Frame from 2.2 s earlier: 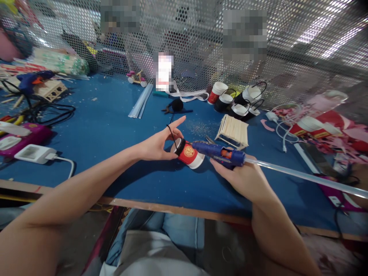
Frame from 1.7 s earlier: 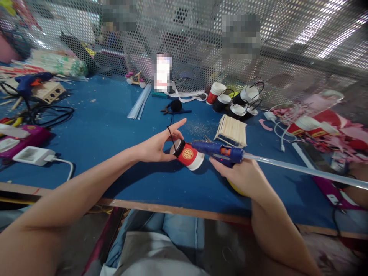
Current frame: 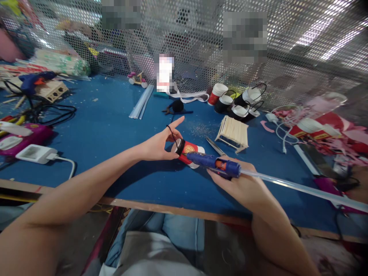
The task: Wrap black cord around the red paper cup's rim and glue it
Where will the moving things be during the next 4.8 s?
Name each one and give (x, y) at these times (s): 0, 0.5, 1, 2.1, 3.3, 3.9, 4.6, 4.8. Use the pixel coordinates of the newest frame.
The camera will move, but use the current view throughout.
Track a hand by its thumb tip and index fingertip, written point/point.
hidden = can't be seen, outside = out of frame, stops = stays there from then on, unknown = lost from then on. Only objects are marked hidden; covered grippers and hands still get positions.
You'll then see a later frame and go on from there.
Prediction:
red and white paper cup with black cord wrap: (189, 152) (188, 155) (190, 155) (190, 154) (194, 162) (193, 162) stops
blue hot glue gun: (216, 164) (221, 160) (227, 143) hidden (240, 129) stops
black cord: (173, 135) (173, 135) (172, 135) (173, 135) (188, 128) (191, 130) (186, 134) (186, 134)
left hand: (179, 157)/(184, 117) (178, 157)/(185, 117) (178, 158)/(185, 118) (179, 157)/(185, 117) (183, 165)/(191, 121) (183, 166)/(192, 123) (183, 155)/(186, 129) (184, 157)/(186, 130)
right hand: (210, 169)/(213, 172) (214, 163)/(216, 168) (213, 152)/(219, 159) (206, 127)/(207, 126) (192, 140)/(194, 143) (192, 142)/(195, 147) (191, 146)/(192, 149) (190, 146)/(192, 149)

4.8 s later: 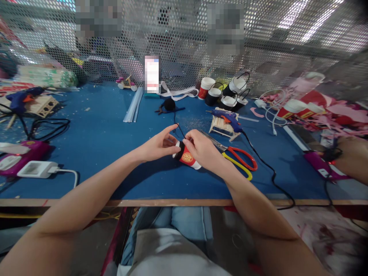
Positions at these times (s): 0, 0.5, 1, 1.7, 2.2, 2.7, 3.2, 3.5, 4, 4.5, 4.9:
red and white paper cup with black cord wrap: (187, 156) (188, 156) (188, 155) (188, 156) (187, 155) (188, 155) (185, 155) (188, 154) (201, 183) (188, 150) (187, 155)
black cord: (180, 130) (181, 131) (181, 130) (180, 131) (178, 131) (178, 132) (177, 132) (177, 130) (181, 146) (163, 136) (164, 139)
left hand: (181, 151)/(180, 126) (178, 154)/(180, 129) (178, 154)/(181, 129) (179, 154)/(181, 132) (182, 154)/(181, 136) (182, 156)/(182, 143) (181, 153)/(180, 141) (180, 154)/(181, 140) (192, 180)/(208, 146) (179, 154)/(171, 114) (179, 157)/(173, 118)
right hand: (185, 141)/(187, 143) (186, 139)/(188, 142) (186, 139)/(188, 142) (185, 140)/(188, 143) (186, 140)/(187, 143) (187, 138)/(188, 141) (184, 140)/(185, 143) (185, 136)/(186, 138) (171, 132)/(173, 134) (231, 112)/(231, 117) (229, 123)/(232, 120)

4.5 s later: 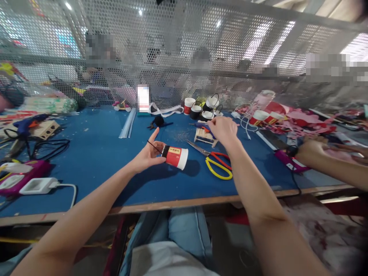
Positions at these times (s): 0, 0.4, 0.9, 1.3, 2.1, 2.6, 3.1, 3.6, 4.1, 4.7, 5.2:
blue hot glue gun: (205, 126) (206, 127) (201, 125) (188, 145) (186, 151) (185, 153) (185, 153) (187, 152) (188, 151) (188, 146) (188, 146)
right hand: (208, 124)/(209, 127) (209, 133)/(212, 131) (196, 136)/(198, 136) (185, 153)/(190, 158) (186, 157)/(189, 159) (185, 160)/(189, 160) (185, 160)/(190, 161) (186, 159)/(190, 161) (187, 157)/(189, 160) (188, 154)/(188, 156) (187, 154)/(186, 153)

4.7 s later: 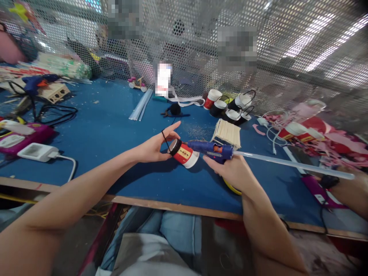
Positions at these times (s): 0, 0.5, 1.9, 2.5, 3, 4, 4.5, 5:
red and white paper cup with black cord wrap: (184, 154) (184, 154) (183, 152) (183, 153) (184, 155) (183, 152) (185, 156) (188, 161)
blue hot glue gun: (213, 150) (212, 149) (208, 159) (208, 160) (212, 153) (227, 127) (234, 133) (234, 133)
black cord: (166, 140) (166, 140) (165, 136) (165, 137) (165, 139) (165, 139) (164, 139) (190, 134)
left hand: (171, 157)/(180, 122) (172, 157)/(181, 123) (174, 155)/(175, 118) (174, 155)/(176, 120) (173, 158)/(178, 121) (172, 156)/(177, 121) (176, 160)/(180, 124) (177, 164)/(183, 128)
right hand: (206, 157)/(205, 158) (205, 156)/(202, 154) (202, 165)/(206, 167) (202, 165)/(205, 167) (206, 159)/(204, 159) (230, 130)/(235, 135) (165, 148)/(168, 149) (190, 138)/(193, 142)

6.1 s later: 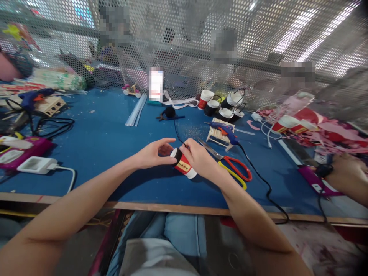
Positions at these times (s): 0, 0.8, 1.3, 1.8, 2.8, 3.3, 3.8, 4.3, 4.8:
red and white paper cup with black cord wrap: (183, 163) (183, 164) (181, 165) (188, 174) (182, 158) (181, 156) (176, 149) stops
blue hot glue gun: (226, 131) (226, 131) (226, 131) (226, 131) (223, 129) (228, 123) (205, 145) (200, 149) (201, 150)
black cord: (179, 138) (178, 140) (178, 141) (181, 145) (160, 141) (160, 140) (155, 135) stops
left hand: (175, 160)/(176, 141) (176, 163)/(178, 143) (178, 164)/(178, 142) (179, 173)/(184, 155) (174, 159)/(168, 123) (174, 158)/(169, 122) (171, 151)/(165, 118) (171, 150)/(164, 118) (170, 151)/(167, 120)
right hand: (181, 147)/(186, 152) (181, 148)/(187, 152) (179, 150)/(185, 154) (179, 139)/(182, 143) (225, 136)/(227, 135) (220, 135)/(224, 136) (199, 152)/(198, 153) (196, 156)/(197, 157) (198, 155)/(200, 160)

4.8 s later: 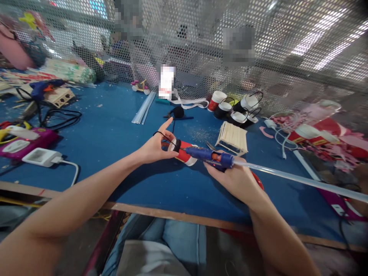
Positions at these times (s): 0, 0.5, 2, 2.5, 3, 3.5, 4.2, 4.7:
blue hot glue gun: (212, 157) (214, 158) (219, 150) (217, 154) (214, 159) (215, 158) (215, 151) (241, 129)
black cord: (163, 136) (164, 138) (165, 145) (165, 142) (164, 140) (164, 141) (166, 147) (165, 143)
left hand: (178, 154)/(176, 120) (178, 157)/(177, 120) (174, 161)/(183, 127) (177, 161)/(180, 124) (177, 159)/(178, 124) (177, 160)/(179, 124) (176, 163)/(184, 128) (177, 161)/(179, 125)
right hand: (208, 161)/(209, 167) (209, 162)/(211, 168) (213, 157)/(210, 161) (212, 161)/(211, 166) (210, 167)/(213, 173) (211, 167)/(214, 173) (212, 159)/(209, 164) (232, 138)/(235, 141)

